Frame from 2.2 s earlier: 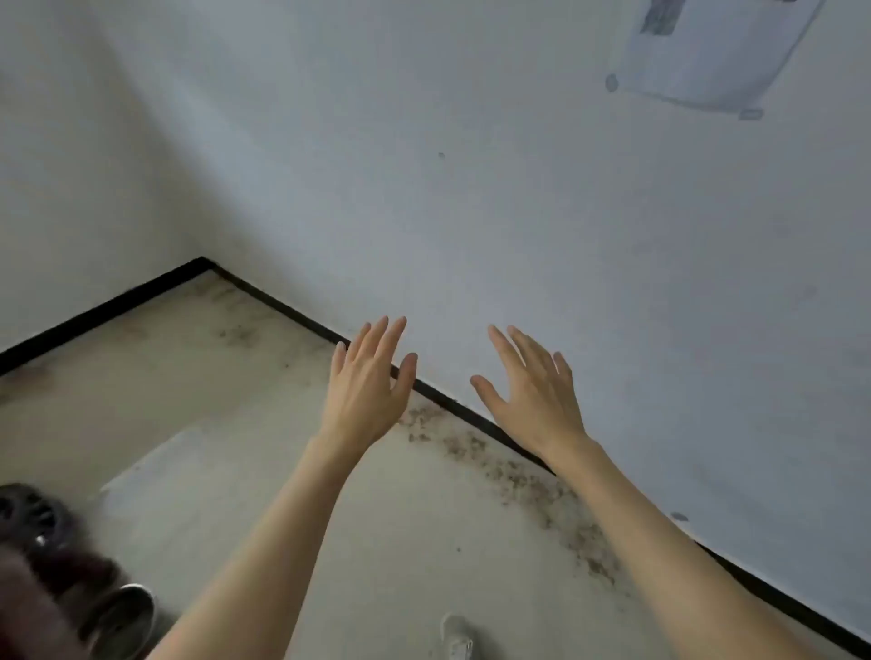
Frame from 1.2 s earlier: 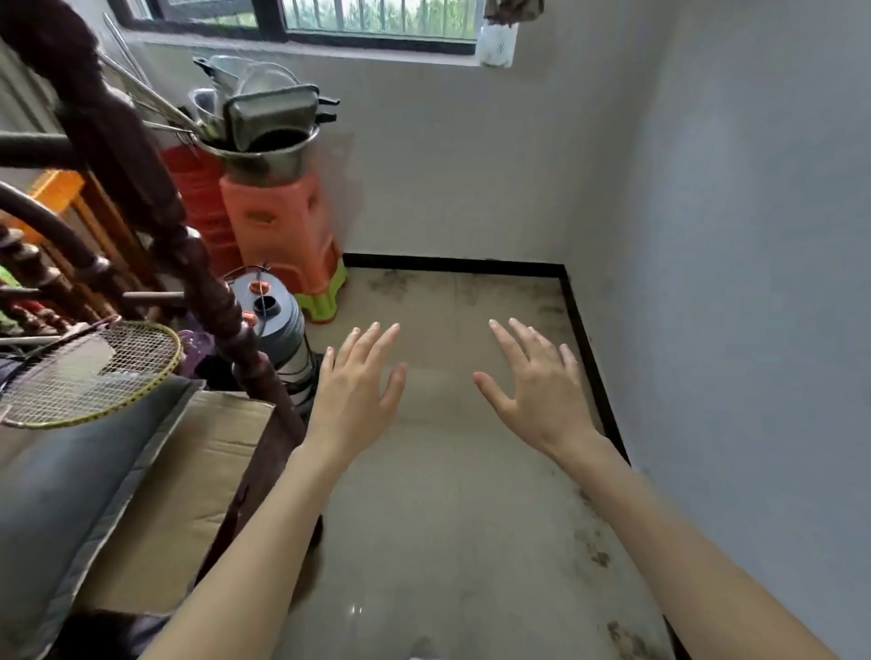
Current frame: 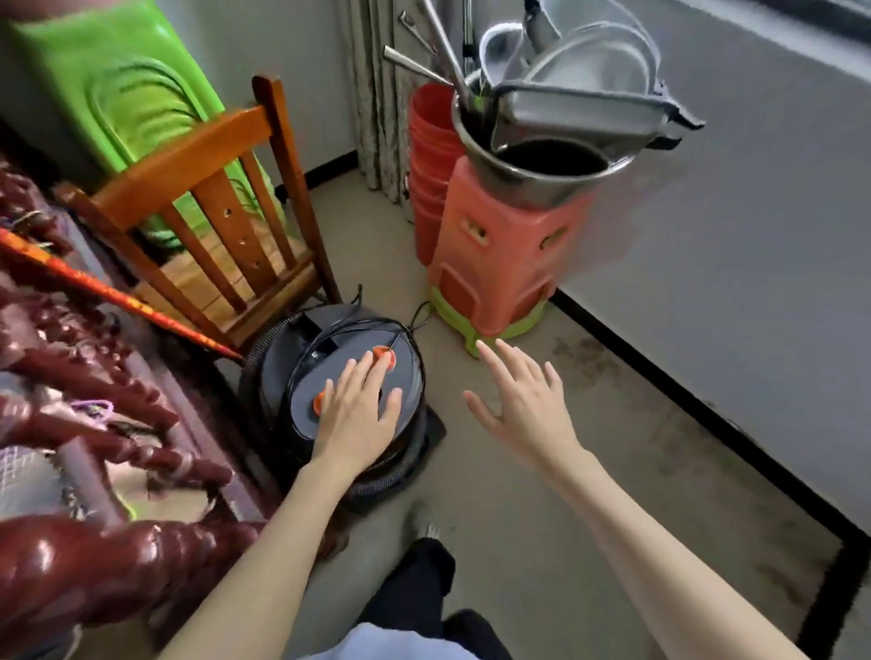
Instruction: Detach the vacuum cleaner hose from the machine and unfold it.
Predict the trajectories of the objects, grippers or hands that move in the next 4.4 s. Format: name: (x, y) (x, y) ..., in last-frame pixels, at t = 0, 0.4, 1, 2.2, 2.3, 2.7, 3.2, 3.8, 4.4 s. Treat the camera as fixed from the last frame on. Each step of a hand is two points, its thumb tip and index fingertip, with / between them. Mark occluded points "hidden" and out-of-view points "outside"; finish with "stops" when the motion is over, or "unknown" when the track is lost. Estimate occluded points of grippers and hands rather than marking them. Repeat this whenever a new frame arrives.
grey canister vacuum cleaner with orange knobs: (340, 401) (340, 401) (337, 383) (353, 387) (360, 385) (388, 362) (397, 394) (397, 396) (408, 382)
left hand: (393, 386)/(383, 347) (354, 349)/(334, 324) (359, 355)/(321, 344) (338, 325)/(308, 324) (350, 322)/(321, 318) (402, 304)/(381, 289) (428, 337)/(416, 313) (422, 349)/(401, 343) (441, 337)/(423, 325)
right hand: (464, 392)/(476, 347) (415, 340)/(416, 316) (369, 346)/(369, 325) (387, 352)/(376, 331) (394, 354)/(385, 332) (430, 320)/(427, 328) (437, 326)/(413, 306) (427, 332)/(412, 316) (448, 334)/(442, 314)

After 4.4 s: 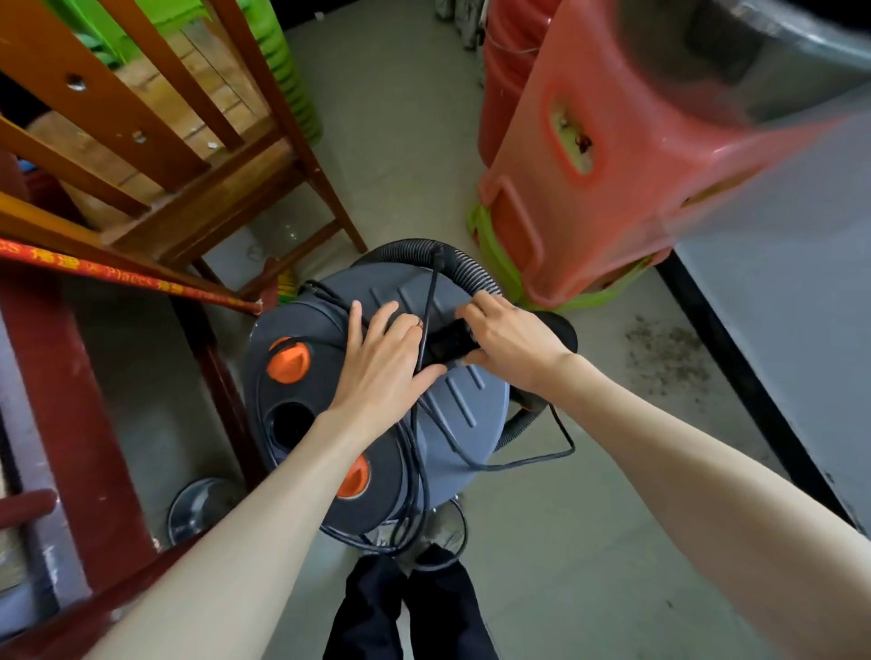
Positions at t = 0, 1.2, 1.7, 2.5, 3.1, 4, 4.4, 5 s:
grey canister vacuum cleaner with orange knobs: (378, 397) (330, 383) (331, 351) (340, 318) (337, 319) (331, 330) (338, 338) (372, 364)
black ribbed vacuum hose: (456, 263) (456, 263) (456, 263) (450, 397) (486, 395) (474, 273) (387, 173) (237, 237)
left hand: (439, 361)/(414, 326) (349, 413)/(290, 365) (340, 378)/(306, 327) (338, 361)/(310, 299) (321, 352)/(311, 300) (318, 361)/(322, 306) (318, 370)/(309, 293) (322, 375)/(265, 298)
right hand: (455, 356)/(458, 309) (367, 439)/(391, 394) (350, 422)/(384, 395) (431, 408)/(430, 418) (472, 375)/(468, 400) (421, 212)/(448, 257) (377, 193)/(407, 179) (267, 257)/(273, 206)

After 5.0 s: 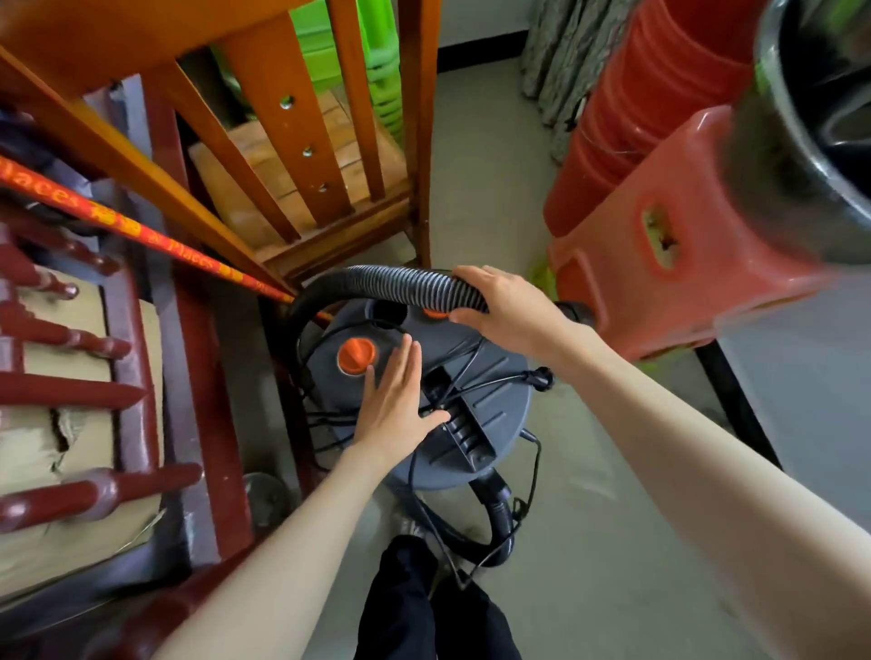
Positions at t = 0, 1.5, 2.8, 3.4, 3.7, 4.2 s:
grey canister vacuum cleaner with orange knobs: (422, 392) (427, 367) stops
black ribbed vacuum hose: (408, 287) outside outside (565, 639) (542, 599) (492, 584)
left hand: (450, 408)/(412, 337) outside outside outside/(589, 625) (567, 612)/(572, 582) (632, 658)/(635, 613)
right hand: (448, 313)/(450, 271) outside/(667, 640) outside outside/(669, 651) (617, 637)/(611, 623) outside/(674, 645)

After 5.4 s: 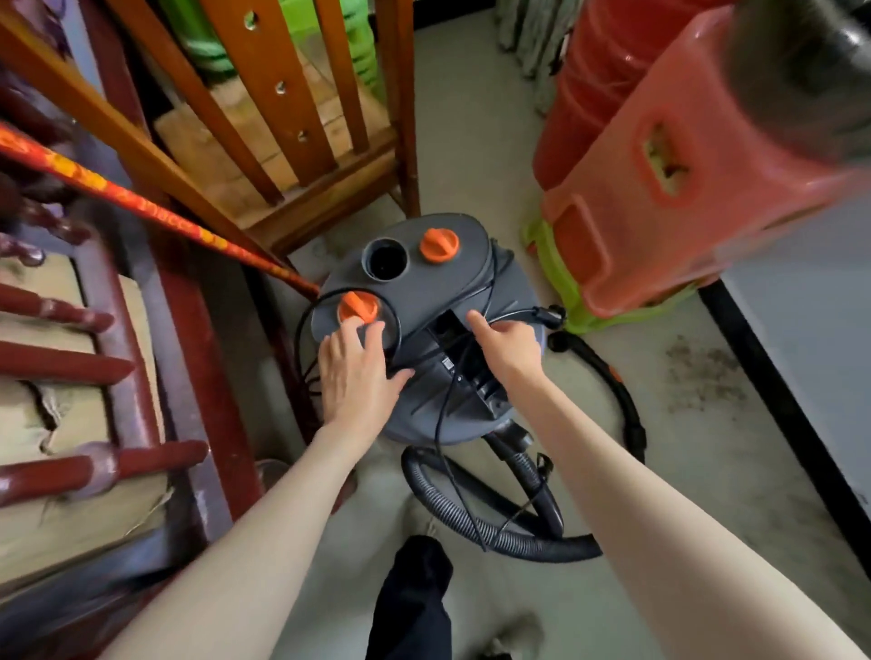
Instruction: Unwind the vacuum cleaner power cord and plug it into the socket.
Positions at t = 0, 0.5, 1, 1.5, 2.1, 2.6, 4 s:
black power cord with plug: (435, 347) (432, 336) (426, 282) (306, 297) (425, 368) (547, 357) (520, 384)
left hand: (405, 380)/(377, 332) (390, 366)/(384, 356) (367, 323)/(363, 305) (224, 369)/(222, 356) (394, 518)/(383, 506) (478, 477)/(486, 433) (475, 419)/(498, 388)
right hand: (471, 312)/(485, 352) (455, 301)/(459, 307) (436, 240)/(435, 245) (253, 271)/(259, 275) (416, 431)/(399, 430) (630, 468)/(613, 470) (548, 409)/(542, 395)

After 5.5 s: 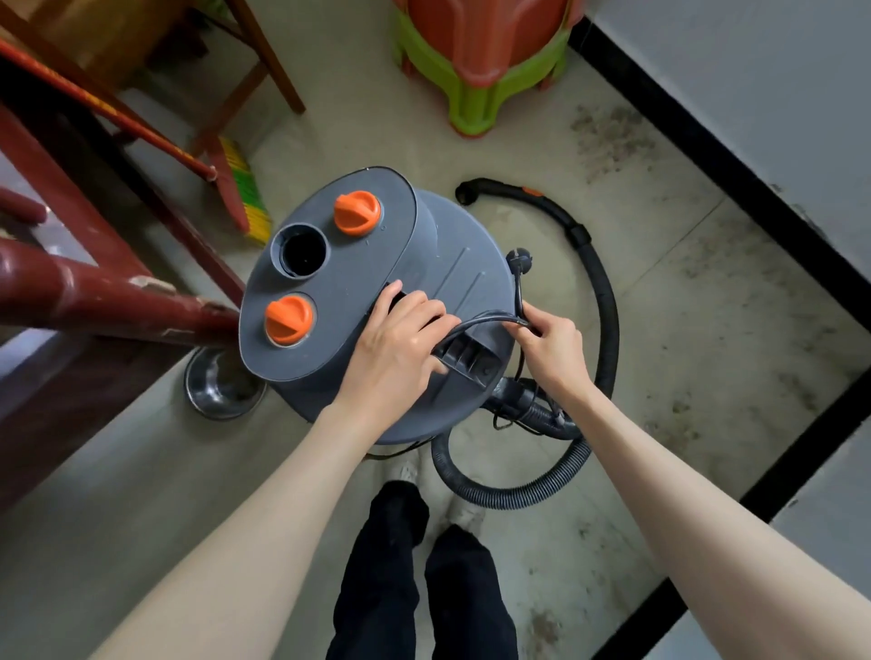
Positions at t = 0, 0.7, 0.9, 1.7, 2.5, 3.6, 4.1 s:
grey canister vacuum cleaner with orange knobs: (377, 306) (322, 426) (314, 440) (266, 492) (187, 490) (166, 430) (166, 430)
black power cord with plug: (490, 318) (428, 415) (409, 436) (328, 466) (210, 477) hidden hidden
left hand: (427, 361)/(444, 322) (383, 496)/(371, 453) (358, 531)/(347, 488) (294, 577)/(264, 540) (180, 561)/(138, 499) unknown
right hand: (509, 322)/(499, 297) (438, 412)/(425, 381) (417, 434)/(408, 401) (325, 464)/(318, 429) (223, 481)/(226, 476) unknown

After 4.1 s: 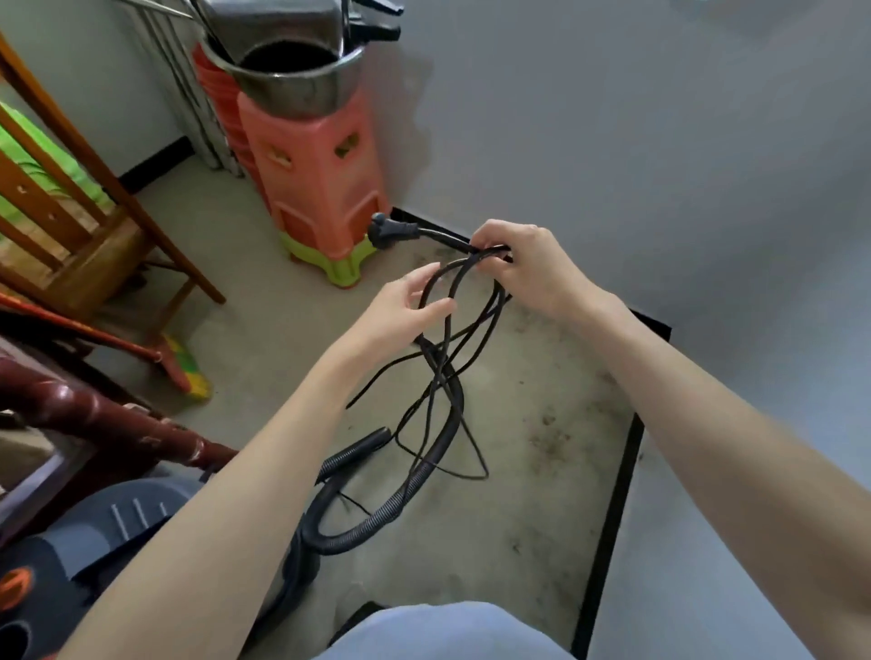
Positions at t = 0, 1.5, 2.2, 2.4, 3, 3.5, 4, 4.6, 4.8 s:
black power cord with plug: (463, 279) (465, 287) (469, 230) (484, 182) (544, 97) (536, 176) (486, 311) (395, 387) (382, 397)
left hand: (460, 304)/(446, 260) (445, 265)/(453, 266) (436, 227)/(441, 224) (446, 184)/(450, 182) (494, 124)/(505, 129) (471, 190)/(480, 194) (417, 311)/(421, 313) (335, 399)/(331, 401) (347, 393)/(331, 402)
right hand: (479, 258)/(469, 254) (475, 335)/(475, 333) (508, 237)/(503, 237) (524, 188)/(517, 188) (579, 91)/(575, 94) (564, 173)/(567, 184) (511, 306)/(509, 314) (405, 381)/(407, 381) (396, 382)/(395, 384)

